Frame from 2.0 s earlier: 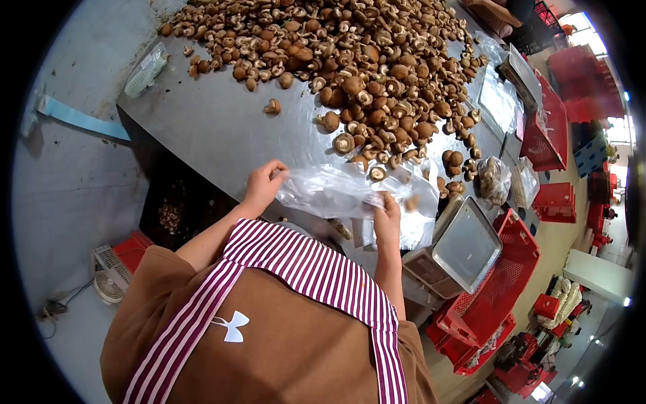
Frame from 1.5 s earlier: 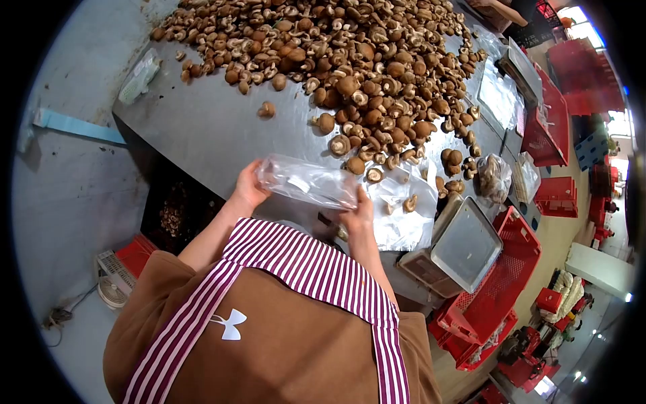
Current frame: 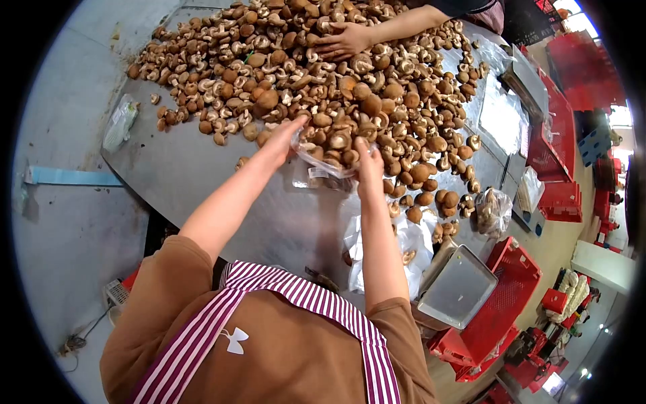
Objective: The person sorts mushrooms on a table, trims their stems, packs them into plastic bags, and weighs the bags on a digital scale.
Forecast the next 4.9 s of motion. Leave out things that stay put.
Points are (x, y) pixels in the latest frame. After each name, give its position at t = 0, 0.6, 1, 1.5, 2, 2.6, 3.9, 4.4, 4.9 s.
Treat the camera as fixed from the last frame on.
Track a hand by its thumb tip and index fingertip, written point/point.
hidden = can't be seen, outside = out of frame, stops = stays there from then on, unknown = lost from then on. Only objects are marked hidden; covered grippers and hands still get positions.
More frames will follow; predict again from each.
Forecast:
clear plastic bag: (325, 167) (330, 187) (325, 221) (319, 247) (316, 237) (307, 219) (314, 231) (321, 235) (318, 235)
left hand: (305, 116)/(307, 122) (314, 180)/(318, 167) (280, 213)/(289, 210) (261, 256)/(269, 253) (272, 234)/(279, 228) (258, 233)/(268, 228) (264, 251)/(272, 241) (257, 253)/(266, 245) (265, 256)/(273, 248)
right hand: (359, 141)/(358, 146) (350, 190)/(354, 177) (374, 236)/(367, 225) (373, 280)/(367, 266) (351, 272)/(354, 263) (320, 212)/(319, 206) (304, 264)/(299, 257) (334, 269)/(333, 261) (336, 235)/(341, 223)

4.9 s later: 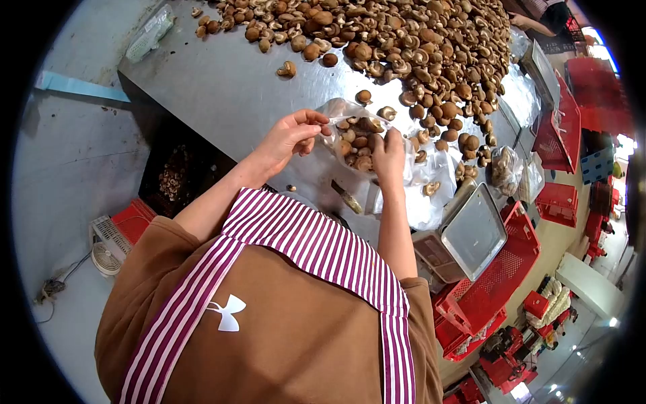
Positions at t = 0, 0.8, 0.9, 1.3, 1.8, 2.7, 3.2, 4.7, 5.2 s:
clear plastic bag: (355, 141) (359, 138) (359, 138) (359, 138) (366, 140) (498, 146) (510, 143) (498, 114) (498, 114)
left hand: (318, 127)/(326, 123) (188, 145)/(187, 140) (162, 155)/(157, 146) (301, 129)/(297, 107) (367, 144)/(369, 138) (309, 142)/(313, 136) (248, 90)/(242, 81) (202, 7)/(189, 4) outside
right hand: (379, 137)/(384, 127) (422, 176)/(421, 165) (429, 178)/(428, 167) (400, 169)/(434, 159) (393, 160)/(397, 154) (545, 153)/(542, 145) (486, 154)/(493, 143) (229, 72)/(228, 71) (232, 53)/(236, 40)

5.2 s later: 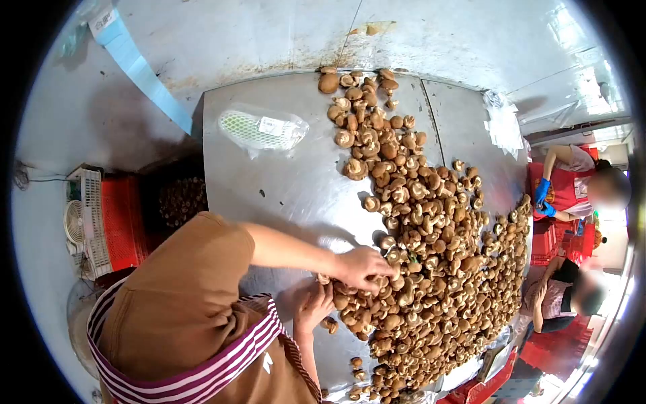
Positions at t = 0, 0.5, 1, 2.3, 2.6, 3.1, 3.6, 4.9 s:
bunch of brown mushrooms: (363, 116) (358, 114) (370, 120) (409, 102) (416, 110) (424, 129) (431, 236) (388, 233)
left hand: (375, 289)/(395, 273) (338, 69)/(328, 65) (380, 83)/(381, 83) (404, 79)/(400, 68) (424, 78)/(422, 74) (448, 105)/(448, 109) (461, 222)/(466, 220) (384, 167)/(387, 155)
right hand: (310, 293)/(322, 284) (305, 293)/(320, 282) (304, 294)/(319, 282) (299, 296)/(313, 286) (295, 300)/(309, 289) (292, 304)/(303, 293) (297, 298)/(311, 286) (306, 294)/(319, 284)

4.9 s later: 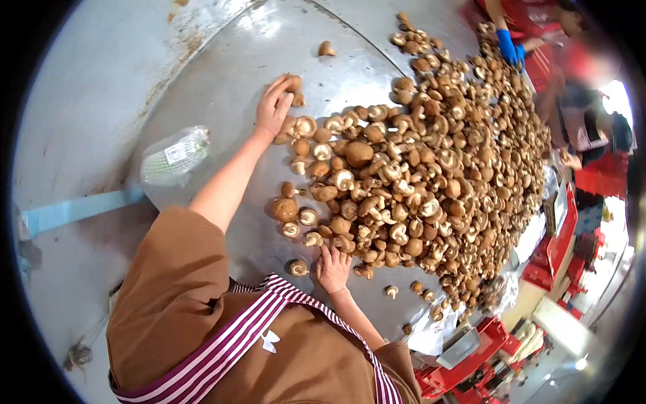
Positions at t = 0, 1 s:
bunch of brown mushrooms: (353, 151) (415, 153)
left hand: (293, 95)/(291, 81) (378, 71)/(375, 53)

